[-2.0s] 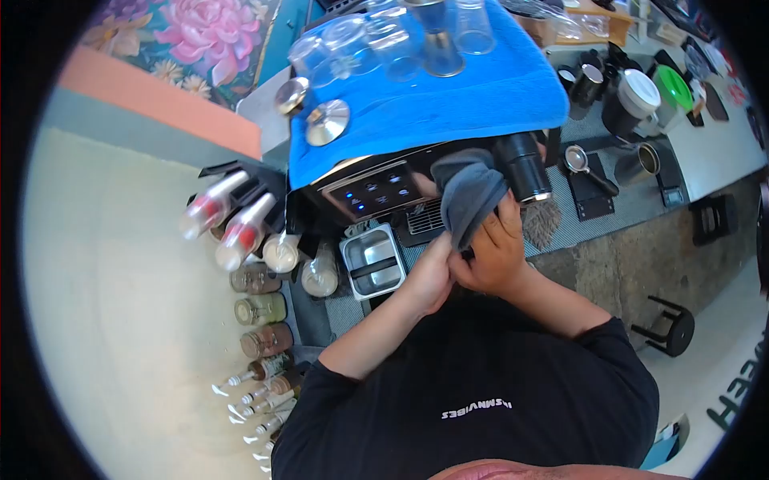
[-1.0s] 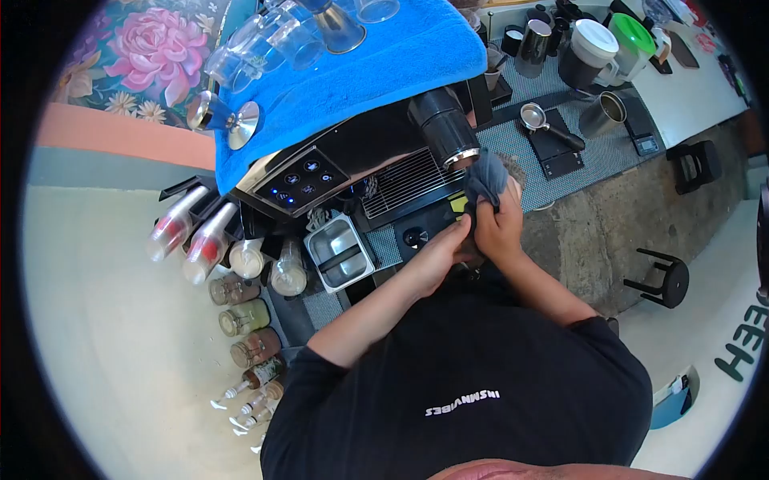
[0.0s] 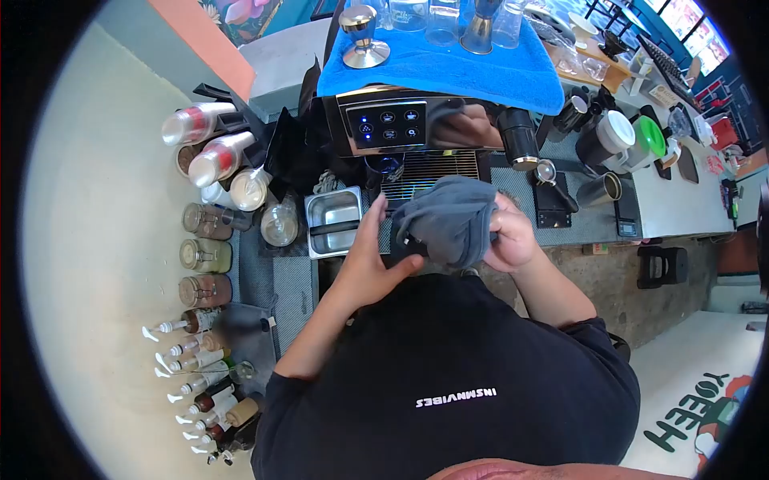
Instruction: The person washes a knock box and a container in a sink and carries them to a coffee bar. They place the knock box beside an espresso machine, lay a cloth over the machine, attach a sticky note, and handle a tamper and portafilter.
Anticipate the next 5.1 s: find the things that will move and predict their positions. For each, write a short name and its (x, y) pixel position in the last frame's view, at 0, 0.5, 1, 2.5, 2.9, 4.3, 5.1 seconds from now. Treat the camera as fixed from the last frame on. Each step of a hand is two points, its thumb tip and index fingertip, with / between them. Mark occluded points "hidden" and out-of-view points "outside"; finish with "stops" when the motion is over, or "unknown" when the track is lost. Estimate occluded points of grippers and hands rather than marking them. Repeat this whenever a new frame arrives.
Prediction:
dark gray cloth: (447, 221) (458, 230) (436, 205) outside outside (437, 3) (437, 3)
left hand: (421, 255)/(393, 205) (451, 238)/(443, 215) (466, 222)/(449, 187) unknown
right hand: (478, 224)/(449, 192) (503, 267)/(466, 227) (446, 309)/(437, 255) unknown

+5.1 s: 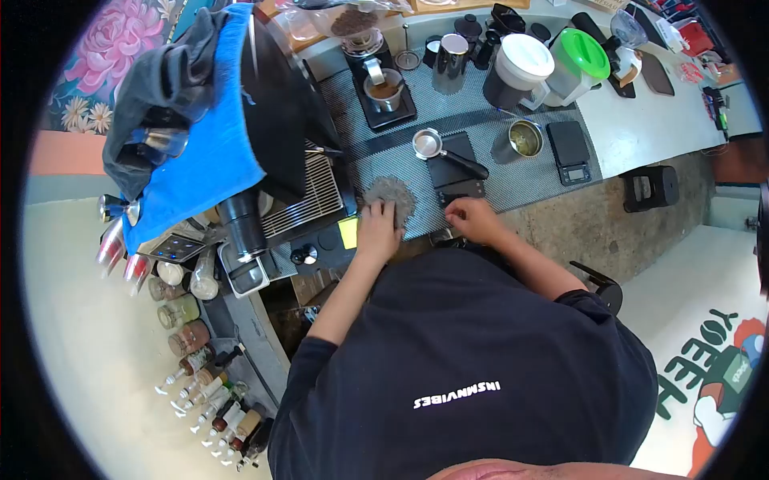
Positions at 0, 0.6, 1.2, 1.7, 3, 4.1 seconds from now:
brown shaggy rag: (389, 199) (465, 192) (382, 220) (382, 206) stops
yellow sticky note: (348, 233) (348, 233) (348, 233) (349, 234) (263, 299) (203, 234)
left hand: (398, 220)/(393, 210) (422, 238)/(422, 231) (343, 292)/(347, 285) (325, 294)/(331, 288) (246, 308)/(244, 299) (191, 254)/(173, 249)
right hand: (450, 217)/(450, 212) (471, 206)/(470, 181) (386, 234)/(377, 211) (358, 251)/(349, 238) (258, 319)/(245, 320) (186, 241)/(163, 232)

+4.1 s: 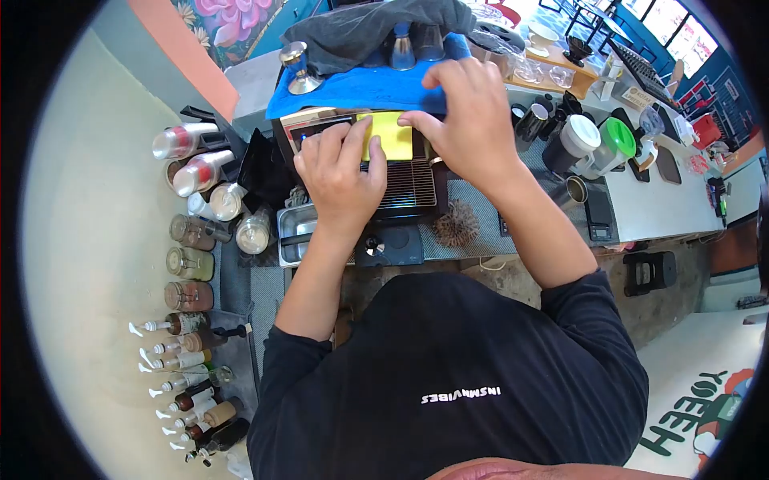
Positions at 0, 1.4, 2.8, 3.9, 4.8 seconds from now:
brown shaggy rag: (457, 224) (457, 224) (463, 227) (566, 234) (594, 216)
portafilter with black handle: hidden (510, 188) (497, 197) stops
flat black coffee scale: hidden (514, 205) (496, 215) stops
left hand: (372, 141)/(369, 122) (509, 209)/(504, 205) (458, 236)/(455, 236) (501, 221)/(502, 225) (476, 234)/(478, 238)
right hand: (416, 114)/(438, 86) (518, 206)/(524, 197) (484, 149)/(486, 138) (574, 232)/(572, 219) (566, 199)/(583, 187)

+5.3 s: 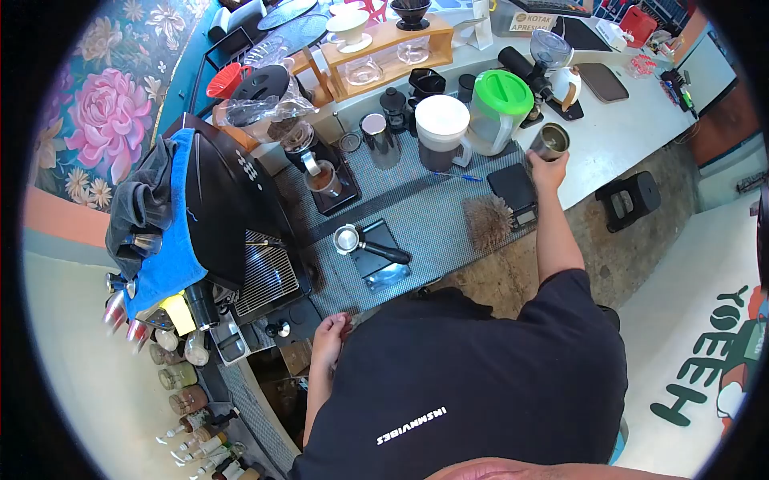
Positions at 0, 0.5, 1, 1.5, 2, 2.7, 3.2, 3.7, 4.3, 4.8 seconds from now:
black-handled tamper: (278, 329) (278, 329) (278, 329) (278, 329) (278, 329) (279, 326) (296, 335) (303, 336) (296, 330) (319, 320)
left hand: (340, 316)/(347, 315) (340, 318)/(344, 317) (347, 297)/(353, 296) (327, 307)/(334, 305) (299, 328)/(305, 324) (279, 331)/(265, 326) (279, 342)/(279, 333) (286, 357)/(286, 344) (271, 352)/(278, 340) (250, 417)/(258, 396)
right hand: (529, 148)/(554, 146) (535, 138)/(559, 138) (466, 211)/(478, 194) (454, 237)/(463, 212) (430, 244)/(440, 220) (426, 246)/(437, 225) (306, 327)/(306, 314) (289, 346)/(284, 331) (271, 330)/(274, 318) (309, 340)/(307, 319)

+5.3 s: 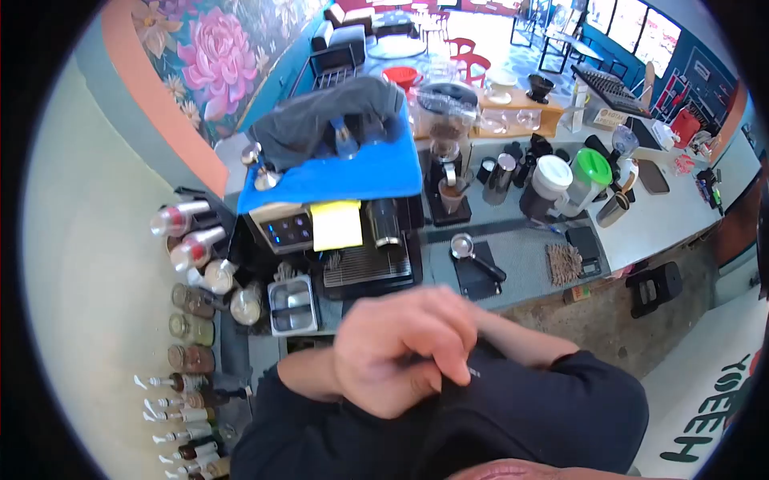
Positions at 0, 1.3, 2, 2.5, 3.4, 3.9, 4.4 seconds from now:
black-handled tamper: hidden (492, 279) (481, 274) (461, 312) (452, 311) (450, 293) (409, 308)
left hand: (452, 398)/(460, 381) (568, 332)/(581, 320) (481, 264)/(483, 275) (464, 294)/(468, 298) (455, 294)/(457, 296) (447, 276)/(454, 284) (400, 290)/(411, 300)
right hand: (429, 321)/(421, 303) (498, 291)/(487, 269) (490, 276)/(478, 262) (457, 207)/(466, 186) (470, 209)/(476, 192) (503, 264)/(504, 263) (473, 311)/(464, 289)

